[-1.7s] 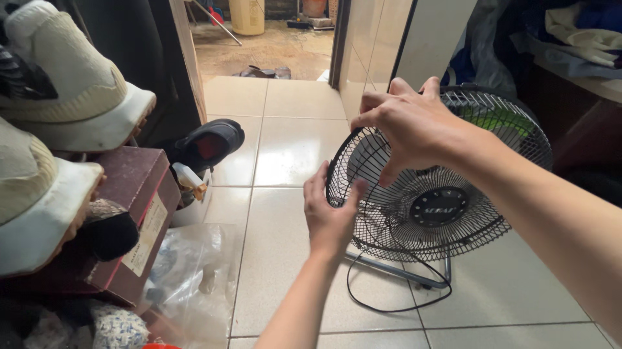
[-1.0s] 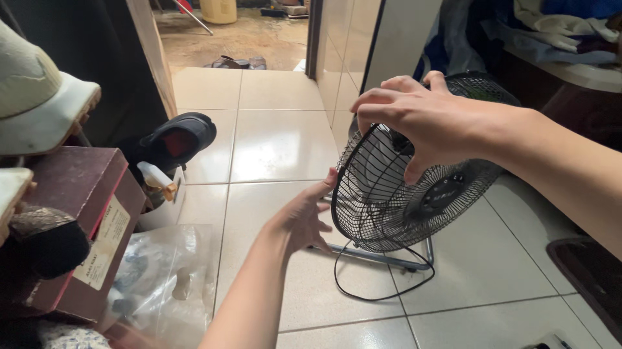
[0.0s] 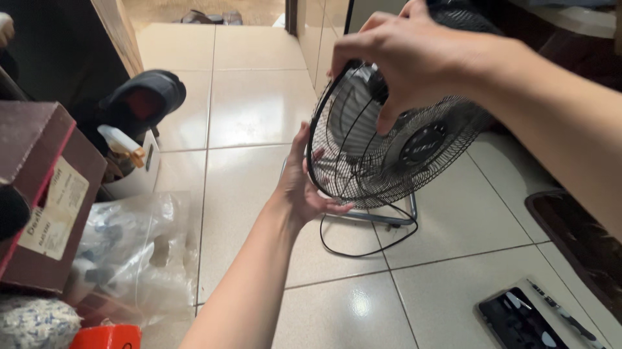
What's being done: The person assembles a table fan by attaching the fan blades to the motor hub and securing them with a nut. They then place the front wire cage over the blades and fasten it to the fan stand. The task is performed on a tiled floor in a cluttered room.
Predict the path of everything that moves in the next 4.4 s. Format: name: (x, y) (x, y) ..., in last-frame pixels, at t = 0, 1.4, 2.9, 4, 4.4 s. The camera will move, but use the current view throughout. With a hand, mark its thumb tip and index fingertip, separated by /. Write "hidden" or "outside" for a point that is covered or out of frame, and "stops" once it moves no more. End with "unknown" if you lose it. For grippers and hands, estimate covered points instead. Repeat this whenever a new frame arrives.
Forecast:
black wire-cage table fan: (400, 121) (396, 121) (397, 119) (391, 106) (435, 120)
left hand: (306, 125)/(324, 148) (292, 133)/(290, 128) (463, 137)/(496, 102) (482, 139)/(539, 105) (382, 135)/(312, 125)
right hand: (387, 137)/(334, 76) (514, 89)/(498, 88) (459, 173)/(446, 159) (458, 168)/(442, 158) (499, 119)/(551, 86)

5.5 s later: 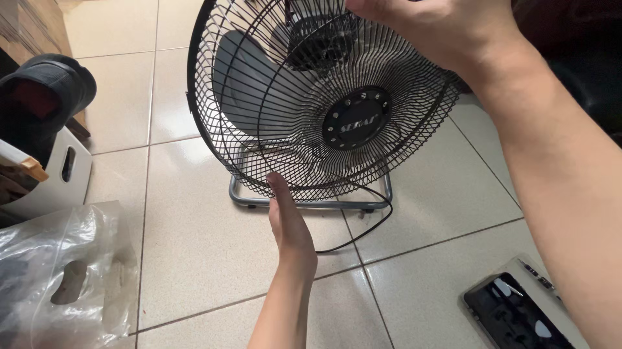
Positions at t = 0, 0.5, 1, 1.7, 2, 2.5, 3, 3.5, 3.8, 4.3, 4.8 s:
black wire-cage table fan: (326, 87) (321, 87) (323, 79) (321, 85) (367, 86) (428, 82) (448, 84) (439, 89) stops
black screwdriver kit case with clear lid: (513, 315) (513, 315) (513, 315) (513, 315) (513, 315) (513, 315) (513, 315) (513, 315) (543, 348) outside (589, 343)
left hand: (273, 179)/(276, 186) (262, 182)/(275, 190) (249, 181)/(260, 187) (198, 150)/(215, 141) (244, 143)/(256, 130) (305, 125)/(301, 122) (315, 138)/(303, 142) (477, 292)/(465, 311) (497, 294)/(539, 319) (505, 292)/(539, 301) (516, 301)/(537, 306)

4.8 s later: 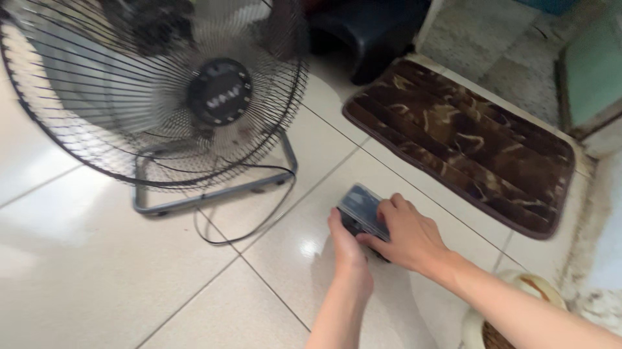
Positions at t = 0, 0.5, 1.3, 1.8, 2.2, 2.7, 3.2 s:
black screwdriver kit case with clear lid: (367, 218) (286, 273) stops
left hand: (334, 212)/(355, 209) (183, 150)/(185, 130) (37, 134)/(65, 132) outside/(31, 47) (50, 42)/(47, 73) (62, 23)/(5, 76) (11, 46)/(1, 78)
right hand: (363, 238)/(382, 218) (370, 85)/(323, 101) (346, 59)/(290, 48) (356, 8)/outside (232, 15)/(266, 17) (200, 45)/(270, 39) (249, 59)/(263, 43)

